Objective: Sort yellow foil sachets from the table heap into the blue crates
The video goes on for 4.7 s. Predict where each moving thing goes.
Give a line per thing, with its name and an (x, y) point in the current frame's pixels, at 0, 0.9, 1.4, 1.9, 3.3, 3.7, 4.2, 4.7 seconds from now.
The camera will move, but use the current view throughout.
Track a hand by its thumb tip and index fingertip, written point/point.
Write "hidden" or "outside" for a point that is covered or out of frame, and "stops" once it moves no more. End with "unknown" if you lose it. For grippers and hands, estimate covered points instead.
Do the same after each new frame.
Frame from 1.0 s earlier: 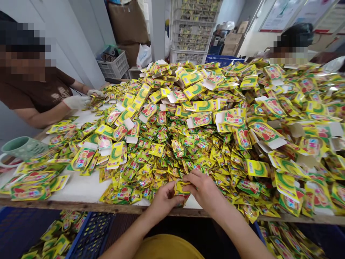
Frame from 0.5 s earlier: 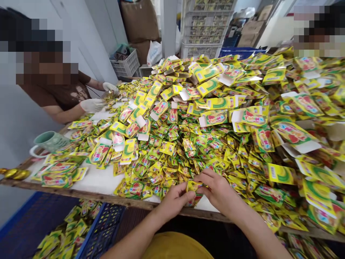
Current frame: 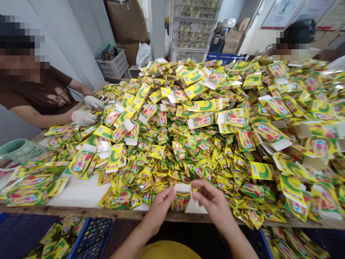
yellow carton with watermelon print: (182, 199) (181, 201) (159, 206) hidden hidden hidden hidden hidden
yellow carton with watermelon print: hidden hidden hidden hidden (198, 188) (200, 201) (197, 199) (198, 204)
small yellow-green foil sachet: hidden hidden hidden (197, 191) (216, 185) (206, 190) hidden hidden
left hand: (180, 194)/(186, 189) (181, 200)/(186, 193) (160, 199)/(164, 193) (123, 240)/(130, 234) (195, 188)/(199, 191) (200, 202)/(200, 196) (202, 204)/(202, 195) (200, 207)/(203, 193)
right hand: (192, 193)/(189, 189) (187, 197)/(184, 193) (200, 176)/(194, 167) (192, 188)/(193, 182) (212, 185)/(212, 179) (213, 194)/(203, 188) (199, 203)/(197, 204) (203, 204)/(204, 201)

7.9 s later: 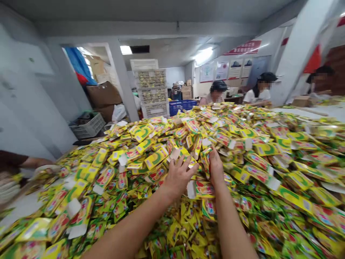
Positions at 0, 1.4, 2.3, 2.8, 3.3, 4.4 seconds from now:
yellow carton with watermelon print: hidden hidden (113, 219) outside outside outside
small yellow-green foil sachet: hidden hidden hidden (149, 234) outside outside
left hand: (192, 173)/(198, 166) (137, 226)/(147, 206) (119, 224)/(122, 202) outside/(64, 258) outside outside
right hand: (212, 151)/(211, 145) (148, 174)/(147, 171) (177, 238)/(167, 221) (143, 239)/(146, 229) outside outside

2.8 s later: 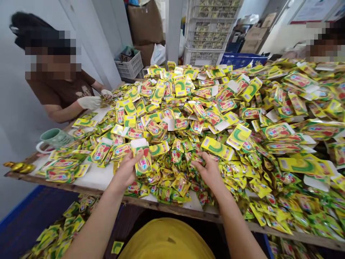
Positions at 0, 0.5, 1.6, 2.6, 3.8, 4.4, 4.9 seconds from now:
yellow carton with watermelon print: (141, 158) (150, 176) (158, 185) (155, 186) (154, 187) stops
small yellow-green foil sachet: (197, 160) (191, 179) (163, 178) (157, 180) hidden hidden hidden
left hand: (146, 152)/(147, 147) (151, 176)/(150, 169) (158, 183)/(162, 179) (160, 187)/(163, 180) (156, 186)/(159, 177) (150, 182)/(153, 178) (152, 178)/(155, 176)
right hand: (193, 160)/(195, 156) (187, 178)/(190, 177) (164, 179)/(158, 177) (160, 178)/(156, 178) (160, 180)/(159, 181) (152, 182)/(155, 181) (154, 178)/(155, 177)

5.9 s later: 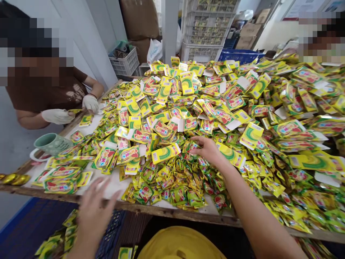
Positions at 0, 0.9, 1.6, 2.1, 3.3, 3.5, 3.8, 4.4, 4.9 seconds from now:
yellow carton with watermelon print: (165, 153) (178, 188) (176, 191) (177, 191) (176, 195) (184, 198) (179, 198) (178, 200) (147, 199)
small yellow-green foil sachet: (191, 147) (185, 173) (180, 181) (176, 181) hidden hidden hidden hidden hidden
left hand: (131, 188)/(129, 175) (175, 183)/(175, 179) (172, 190)/(173, 185) (178, 191)/(175, 186) (182, 199)/(180, 185) (177, 193)/(182, 189) (175, 190)/(177, 184) (175, 193)/(177, 190) (149, 193)/(150, 187)
right hand: (189, 154)/(190, 143) (185, 175)/(179, 169) (179, 184)/(181, 185) (179, 178)/(179, 181) (179, 198)/(178, 199) (188, 190)/(184, 184) (182, 189)/(177, 185) (181, 194)/(179, 189) (218, 172)/(211, 167)

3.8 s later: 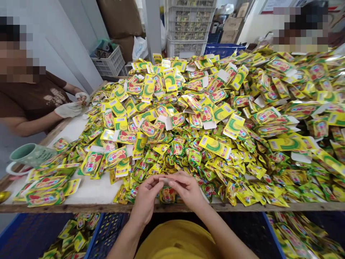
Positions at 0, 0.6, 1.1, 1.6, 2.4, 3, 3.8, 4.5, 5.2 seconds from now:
yellow carton with watermelon print: (167, 191) (166, 193) (136, 197) hidden hidden hidden hidden hidden hidden
yellow carton with watermelon print: (215, 147) (215, 147) (215, 147) (215, 147) (215, 147) (218, 146) (183, 183) (174, 185) (172, 189)
small yellow-green foil sachet: hidden hidden hidden (203, 161) (177, 175) (210, 179) (186, 168) hidden hidden
left hand: (163, 185)/(165, 178) (164, 187)/(165, 184) (138, 191)/(139, 184) unknown
right hand: (170, 182)/(165, 179) (168, 187)/(167, 183) (204, 162)/(198, 158) (198, 161)/(203, 159) (176, 178)/(179, 176) (210, 175)/(211, 171) (191, 170)/(184, 169) (179, 180)/(178, 183) (177, 178)/(171, 177)

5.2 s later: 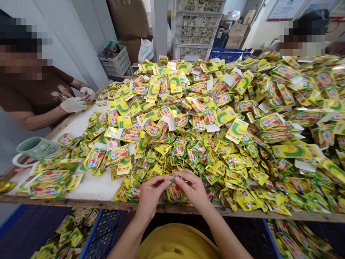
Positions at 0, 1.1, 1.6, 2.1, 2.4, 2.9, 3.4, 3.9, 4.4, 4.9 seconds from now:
yellow carton with watermelon print: hidden hidden hidden (153, 129) (153, 129) (153, 129) (153, 129) (154, 123) (164, 168) (164, 168)
yellow carton with watermelon print: hidden hidden hidden hidden hidden hidden hidden (157, 117) (144, 137) (137, 152)
small yellow-green foil sachet: hidden hidden hidden (211, 160) (195, 175) (201, 172) (198, 171) (202, 172) (195, 177) (193, 177)
left hand: (171, 182)/(171, 178) (176, 181)/(179, 179) (165, 184)/(164, 177) unknown
right hand: (178, 179)/(173, 178) (178, 181)/(179, 181) (199, 169)/(198, 169) (208, 161)/(213, 160) (196, 179)/(200, 167) (197, 172)/(201, 173) (197, 170)/(196, 168) (202, 173)/(206, 168) (194, 176)/(194, 168) (190, 176)/(190, 172)

